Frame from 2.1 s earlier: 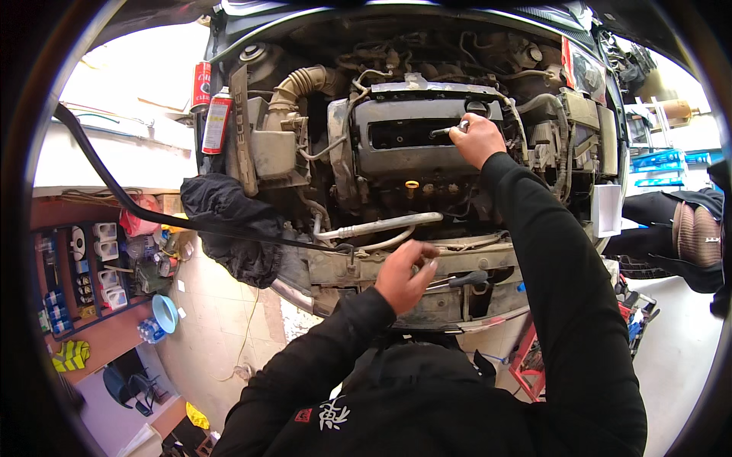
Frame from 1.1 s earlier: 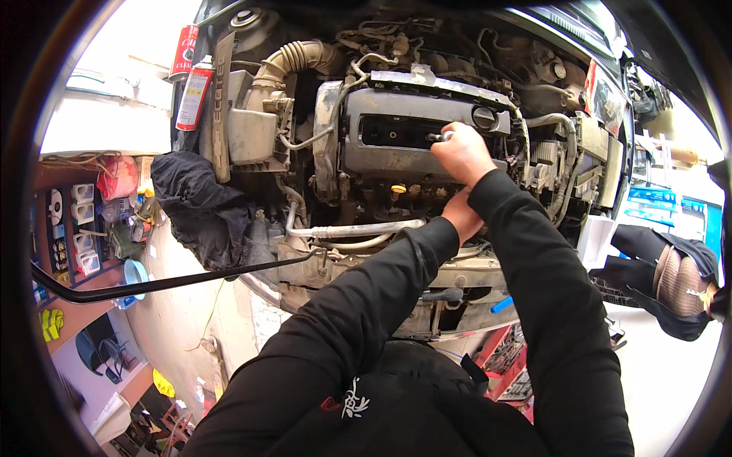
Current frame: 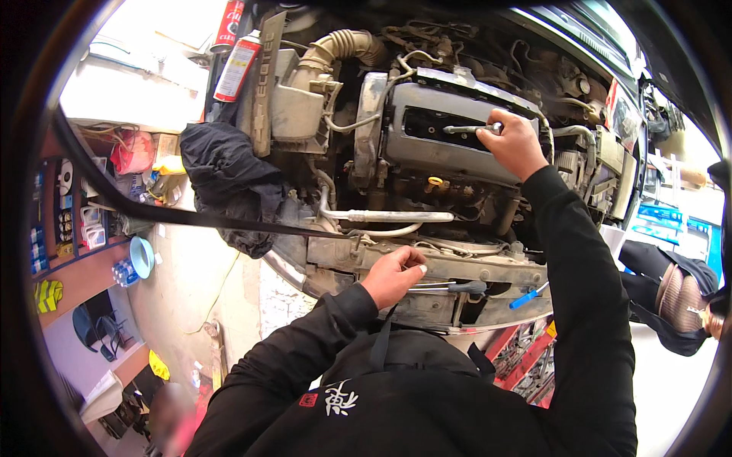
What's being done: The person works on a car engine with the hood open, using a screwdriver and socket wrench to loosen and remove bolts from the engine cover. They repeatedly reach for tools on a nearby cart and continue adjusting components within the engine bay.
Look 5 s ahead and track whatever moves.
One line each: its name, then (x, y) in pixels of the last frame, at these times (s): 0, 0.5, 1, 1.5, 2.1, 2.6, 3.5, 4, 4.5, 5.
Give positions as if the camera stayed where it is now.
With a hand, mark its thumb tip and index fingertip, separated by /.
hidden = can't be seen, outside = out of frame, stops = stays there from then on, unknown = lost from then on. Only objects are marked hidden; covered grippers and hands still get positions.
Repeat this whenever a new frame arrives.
ratchet socket wrench with dark grip: (492, 129) (411, 106) (383, 152) (411, 104) (415, 104) (419, 93) (408, 168) (393, 180) (419, 145) (433, 162)
left hand: (423, 268)/(424, 263) (400, 280)/(399, 275) (311, 248)/(308, 241) (262, 183)/(235, 173) stops
right hand: (480, 130)/(490, 130) (405, 109)/(415, 104) (383, 91)/(384, 103) (415, 107)/(416, 102) (402, 111)/(416, 104) (408, 99)/(419, 91) (392, 167)/(412, 166) (388, 177)/(388, 171) (395, 170)/(400, 156) (419, 166)/(433, 160)

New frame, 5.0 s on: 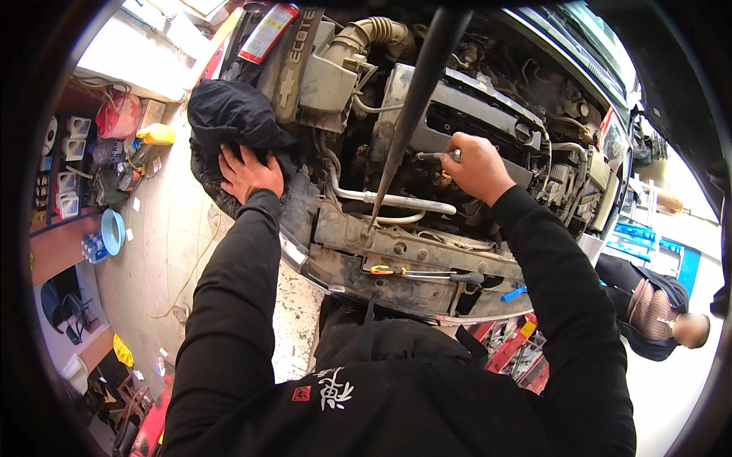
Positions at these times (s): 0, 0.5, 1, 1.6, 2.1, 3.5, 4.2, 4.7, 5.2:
ratchet socket wrench with dark grip: (454, 155) (450, 177) (425, 210) (458, 140) (505, 181) (486, 168) (534, 198) (535, 194) (518, 219)
right hand: (442, 157)/(454, 154) (438, 173)/(451, 174) (413, 163)/(423, 170) (436, 151)/(445, 145) (496, 179)/(503, 182) (488, 179)/(486, 174) (527, 201)/(534, 196) (529, 197)/(533, 197) (531, 185)/(534, 194)

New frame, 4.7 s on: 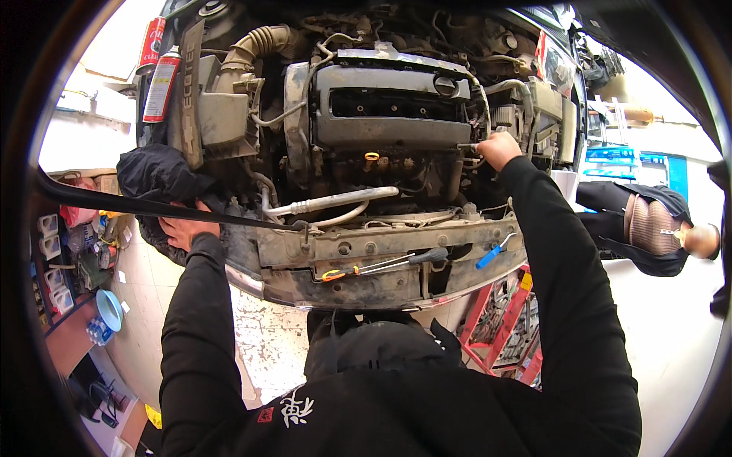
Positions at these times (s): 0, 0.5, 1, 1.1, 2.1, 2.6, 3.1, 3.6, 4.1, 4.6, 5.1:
ratchet socket wrench with dark grip: (483, 145) (471, 178) (479, 143) (479, 144) (475, 140) (499, 147) (507, 131) (491, 122) (481, 119) (476, 141) (503, 104)
left hand: (197, 199)/(169, 198) (196, 198)/(168, 196) (366, 244)/(365, 231) (371, 198)/(365, 182) (351, 159)/(333, 125) (352, 159)/(333, 126) (345, 158)/(331, 122) (346, 162)/(330, 124) (349, 163)/(332, 125) (349, 163)/(334, 125) (355, 163)/(334, 126)
right hand: (476, 151)/(482, 149) (474, 138)/(480, 146) (481, 147)/(477, 143) (481, 147)/(477, 143) (484, 148)/(481, 146) (486, 162)/(491, 156) (498, 127)/(503, 133) (491, 121)/(491, 121) (479, 115)/(483, 117) (471, 103)/(474, 104) (494, 120)/(485, 119)

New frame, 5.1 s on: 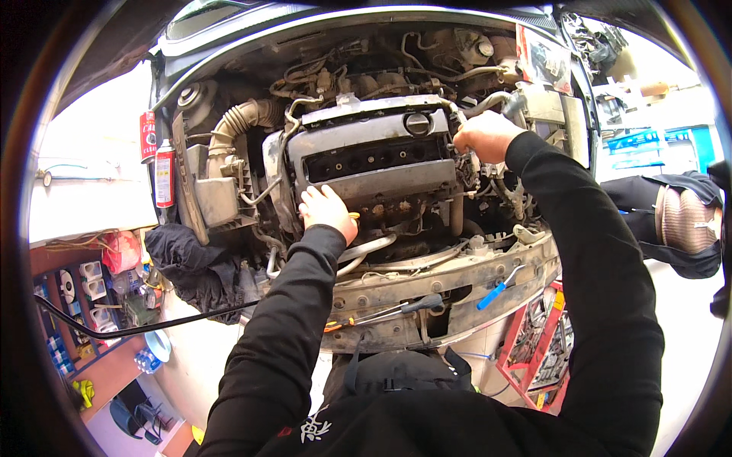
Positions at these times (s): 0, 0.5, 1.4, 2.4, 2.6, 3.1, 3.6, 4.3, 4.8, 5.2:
ratchet socket wrench with dark grip: (485, 127) (483, 103) (447, 100) (464, 85) (465, 72) (452, 97) (384, 108) (366, 102) (400, 137) (393, 129)
right hand: (478, 148)/(469, 149) (474, 109)/(473, 103) (443, 95)/(443, 97) (452, 104)/(448, 103) (458, 105)/(458, 105) (455, 101)/(453, 95) (380, 109)/(389, 104) (374, 103)/(372, 106) (388, 110)/(390, 113) (379, 110)/(384, 111)

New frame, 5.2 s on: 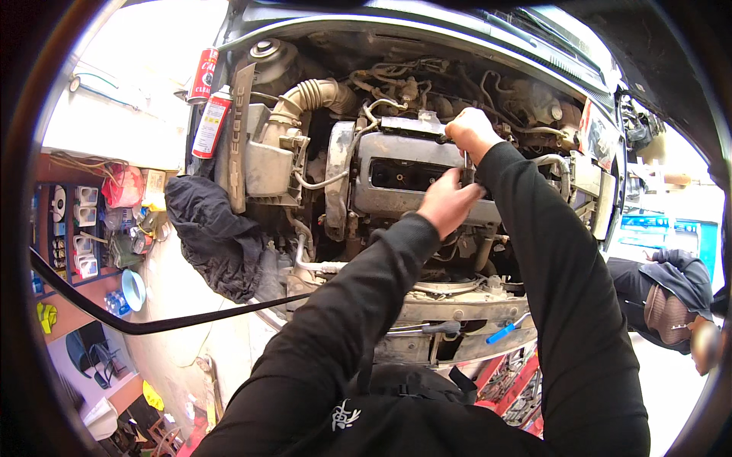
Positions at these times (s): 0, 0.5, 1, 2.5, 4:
ratchet socket wrench with dark grip: (463, 160) (463, 159) (432, 153) (453, 135) (396, 114)
left hand: (470, 186)/(461, 173) (484, 154)/(482, 169) (458, 197)/(460, 194) (351, 139)/(336, 135) (361, 116)/(355, 117)
right hand: (451, 136)/(455, 139) (422, 128)/(419, 130) (422, 144)/(421, 139) (451, 140)/(456, 136) (395, 118)/(403, 117)

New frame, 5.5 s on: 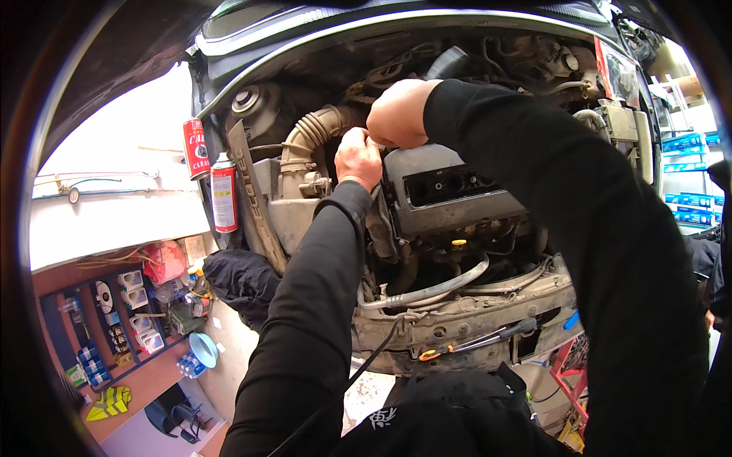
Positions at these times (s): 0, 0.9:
ratchet socket wrench with dark grip: (421, 88) (387, 131)
right hand: (402, 142)/(398, 141) (381, 146)/(383, 137)

